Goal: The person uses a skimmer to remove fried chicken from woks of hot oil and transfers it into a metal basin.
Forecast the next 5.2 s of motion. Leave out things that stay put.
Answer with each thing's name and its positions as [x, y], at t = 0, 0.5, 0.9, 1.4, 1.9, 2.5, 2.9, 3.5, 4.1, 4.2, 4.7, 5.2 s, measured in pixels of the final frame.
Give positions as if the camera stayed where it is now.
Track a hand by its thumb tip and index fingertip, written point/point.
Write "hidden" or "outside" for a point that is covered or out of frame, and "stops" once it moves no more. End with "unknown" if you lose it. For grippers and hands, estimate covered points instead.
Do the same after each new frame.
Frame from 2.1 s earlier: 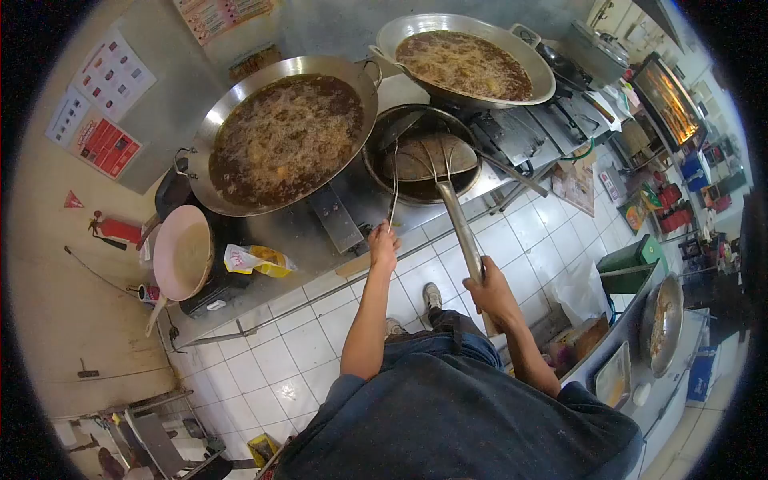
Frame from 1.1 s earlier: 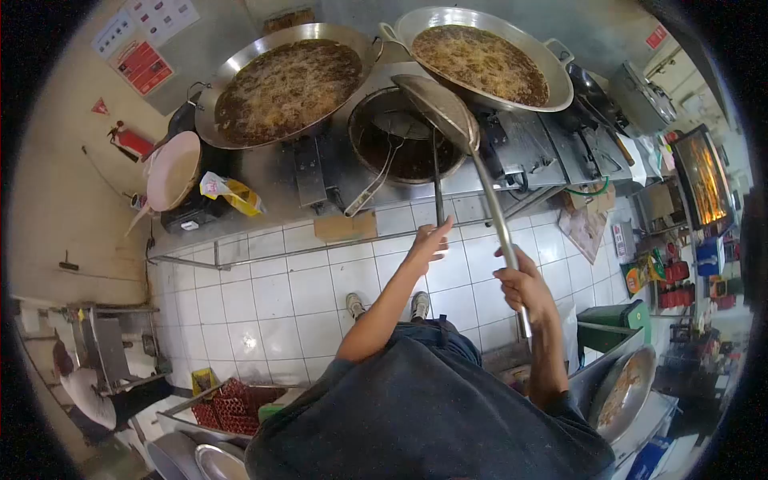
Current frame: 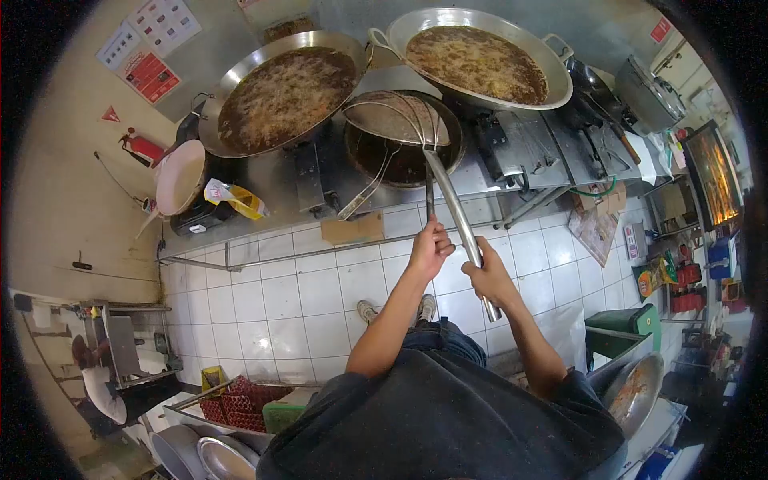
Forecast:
large long-handled mesh skimmer: [432, 158] [427, 164] [438, 168] [442, 164] [422, 192] [444, 187] [369, 60] [279, 84] [247, 111] [251, 108] [249, 89] [249, 89]
long metal ladle: [430, 192] [426, 194] [429, 194] [430, 194] [431, 214] [429, 204] [426, 166] stops
batch of fried chicken pieces: [286, 101] [286, 101] [286, 101] [286, 101] [286, 101] [286, 101] [286, 101] [286, 101] [259, 106] [263, 104] [270, 72] [267, 76]
left hand: [432, 215]/[436, 231] [426, 217]/[428, 232] [430, 221]/[430, 236] [429, 222]/[432, 237] [432, 223]/[436, 236] [420, 223]/[434, 233] [330, 315]/[334, 318] [313, 351]/[311, 348] [285, 324]/[289, 325] [294, 331]/[297, 332] [289, 323]/[295, 324] [310, 335]/[305, 338]
right hand: [468, 266]/[470, 247] [453, 274]/[455, 256] [458, 281]/[458, 265] [460, 280]/[459, 261] [467, 267]/[449, 268] [523, 294]/[502, 286] [445, 134]/[450, 132] [305, 112]/[314, 112] [269, 124]/[266, 132] [272, 121]/[268, 129] [267, 103]/[268, 108] [266, 102]/[269, 105]

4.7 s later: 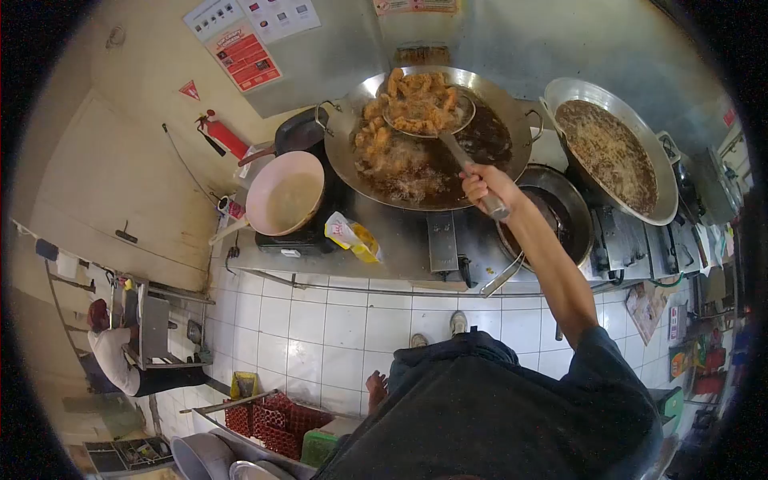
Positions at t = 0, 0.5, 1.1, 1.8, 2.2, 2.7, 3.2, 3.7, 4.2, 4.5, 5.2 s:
large long-handled mesh skimmer: [446, 138] [448, 139] [458, 152] [456, 182] [505, 174] [549, 171] [534, 130] [566, 132] [692, 160] [717, 217] [724, 246]
batch of fried chicken pieces: [418, 104] [414, 108] [434, 117] [432, 128] [436, 116] [448, 126] [435, 93] [443, 85] [540, 41] [633, 138] [659, 143]
left hand: [377, 372]/[381, 373] [393, 386]/[386, 387] [371, 363]/[372, 363] [497, 231]/[511, 245] [516, 211]/[523, 219] [548, 195]/[550, 204] [571, 200]/[556, 184] [567, 208]/[556, 182] [679, 199]/[667, 182] [706, 248]/[701, 238] [716, 246]/[713, 239]
right hand: [468, 166]/[469, 173] [467, 165]/[472, 171] [487, 202]/[487, 203] [490, 273]/[496, 276] [536, 242]/[544, 250] [579, 229]/[590, 235] [572, 226]/[566, 222] [580, 229]/[590, 237] [692, 229]/[692, 233] [714, 262]/[713, 264] [724, 265]/[726, 271]

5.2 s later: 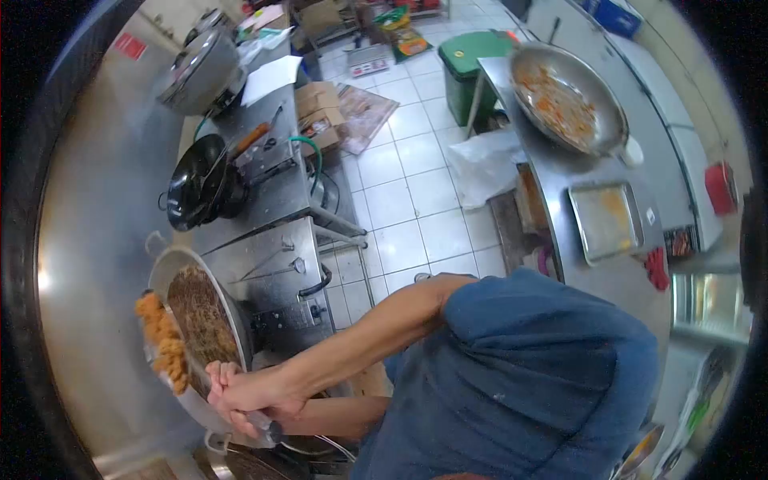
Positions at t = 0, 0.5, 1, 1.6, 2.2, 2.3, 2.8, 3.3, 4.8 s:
large long-handled mesh skimmer: [194, 384] [185, 379] [182, 395] [163, 391] [180, 365] [158, 356] [260, 279] [560, 89] [607, 107]
batch of fried chicken pieces: [162, 342] [165, 358] [163, 370] [148, 374] [152, 340] [128, 342] [203, 277] [523, 43] [570, 104]
left hand: [206, 370]/[200, 356] [226, 385]/[223, 371] [228, 392]/[221, 381] [210, 390]/[204, 379] [190, 348]/[183, 334] [191, 344]/[183, 330] [288, 295]/[261, 286] [620, 180]/[603, 163] [428, 353]/[435, 351]
right hand: [220, 410]/[222, 405] [233, 420]/[241, 417] [235, 420]/[239, 415] [217, 417]/[218, 412] [193, 395]/[203, 391] [191, 399]/[203, 394] [291, 333]/[303, 323] [625, 214]/[601, 193] [626, 156]/[615, 150]

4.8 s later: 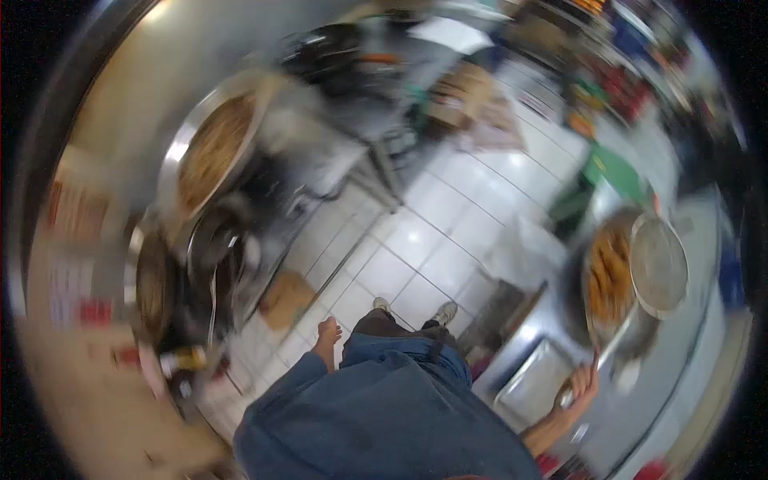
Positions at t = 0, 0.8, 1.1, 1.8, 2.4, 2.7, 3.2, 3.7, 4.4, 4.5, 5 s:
large long-handled mesh skimmer: [634, 314] [189, 112] [200, 124] [186, 159] [179, 148] [179, 145] [184, 132] [158, 136] [139, 139] [145, 141] [138, 134]
batch of fried chicken pieces: [216, 150] [216, 150] [216, 150] [199, 175] [191, 156] [192, 151] [197, 135] [179, 131] [157, 120] [165, 122] [159, 110]
left hand: [331, 318]/[337, 323] [326, 337]/[330, 346] [333, 340]/[337, 348] [341, 335]/[346, 339] [346, 344]/[353, 344] [313, 327]/[317, 327] [222, 181]/[241, 181] [193, 137]/[198, 139] [174, 162]/[173, 154] [178, 163]/[178, 154] [168, 165]/[169, 150]
right hand: [599, 366]/[599, 352] [221, 118]/[236, 114] [220, 119]/[238, 111] [215, 142]/[209, 154] [204, 136]/[204, 137] [212, 138]/[210, 142] [211, 133]/[210, 136] [186, 153]/[188, 146] [164, 184]/[168, 178] [168, 185]/[172, 180] [155, 185]/[160, 182]

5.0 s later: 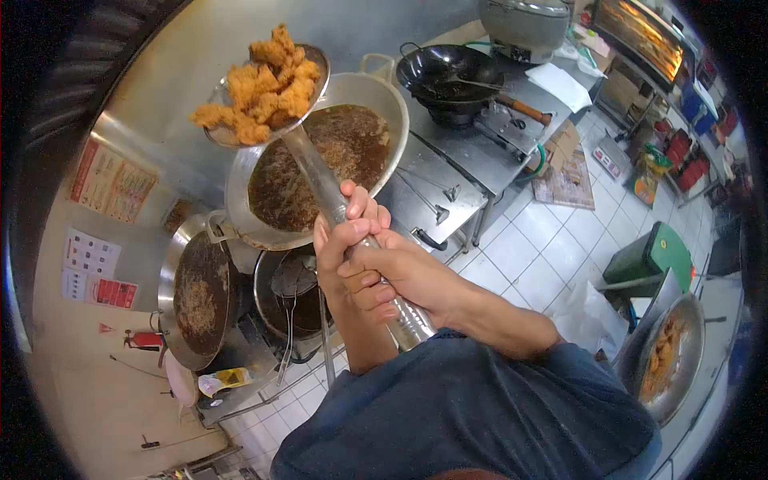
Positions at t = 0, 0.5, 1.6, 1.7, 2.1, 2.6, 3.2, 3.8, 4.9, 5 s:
large long-handled mesh skimmer: [294, 136] [300, 129] [256, 135] [255, 127] [352, 172] [311, 127] [262, 105] [252, 135] [363, 203] [384, 211]
batch of fried chicken pieces: [262, 89] [265, 87] [234, 89] [229, 83] [316, 135] [283, 84] [239, 69] [234, 87] [326, 145] [339, 148]
left hand: [363, 222]/[351, 187] [352, 214]/[344, 180] [343, 213]/[329, 182] [347, 206]/[332, 173] [372, 243]/[367, 211] [381, 204]/[370, 176] [361, 177]/[344, 145] [335, 200]/[326, 173] [380, 185]/[366, 162] [420, 202]/[404, 174]
right hand: [344, 264]/[363, 265] [340, 250]/[353, 249] [329, 260]/[343, 257] [331, 256]/[352, 253] [356, 263]/[359, 255] [363, 248]/[372, 238] [345, 228]/[351, 205] [315, 249]/[342, 252] [337, 246]/[340, 228] [347, 236]/[353, 225]

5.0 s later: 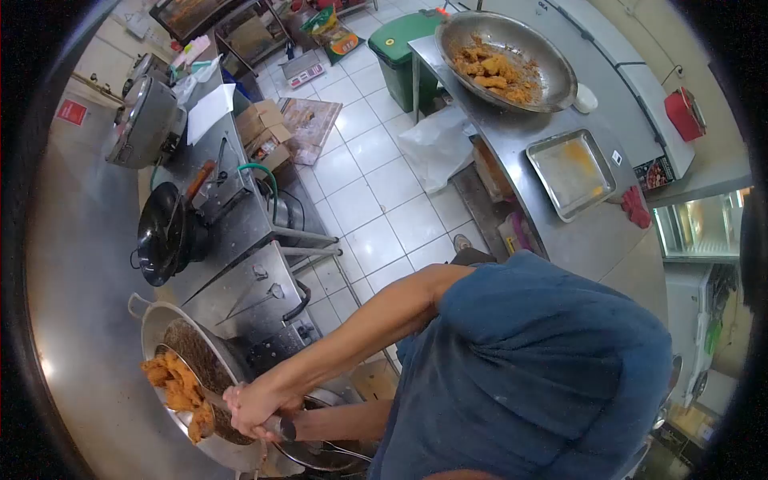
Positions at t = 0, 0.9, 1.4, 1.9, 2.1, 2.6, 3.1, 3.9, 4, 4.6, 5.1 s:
large long-handled mesh skimmer: [211, 397] [545, 52] [567, 62] [578, 56] [577, 52] [400, 131] [177, 418] [239, 464] [238, 469] [206, 430] [202, 420]
batch of fried chicken pieces: [180, 390] [458, 30] [500, 72] [500, 72] [500, 72] [500, 72] hidden hidden hidden hidden hidden
small batch of fried chicken pieces: hidden hidden hidden hidden hidden [211, 384] [211, 384] [218, 411] [211, 415] [180, 375] [184, 370]
left hand: [193, 389]/[181, 384] [595, 120]/[581, 110] [596, 109]/[593, 119] [485, 245]/[473, 244] [431, 324]/[432, 327] [475, 363]/[473, 367] [468, 403]/[471, 401] [465, 377]/[466, 372] [465, 379]/[467, 373] [473, 368]/[475, 370] [472, 368]/[474, 368]
right hand: [235, 419]/[227, 413] [594, 146]/[576, 128] [589, 138]/[591, 118] [594, 120]/[596, 124] [590, 116]/[592, 121] [522, 172]/[500, 186] [209, 396]/[211, 381] [254, 449]/[262, 453] [249, 455]/[255, 459] [210, 409]/[220, 421] [202, 395]/[214, 405]

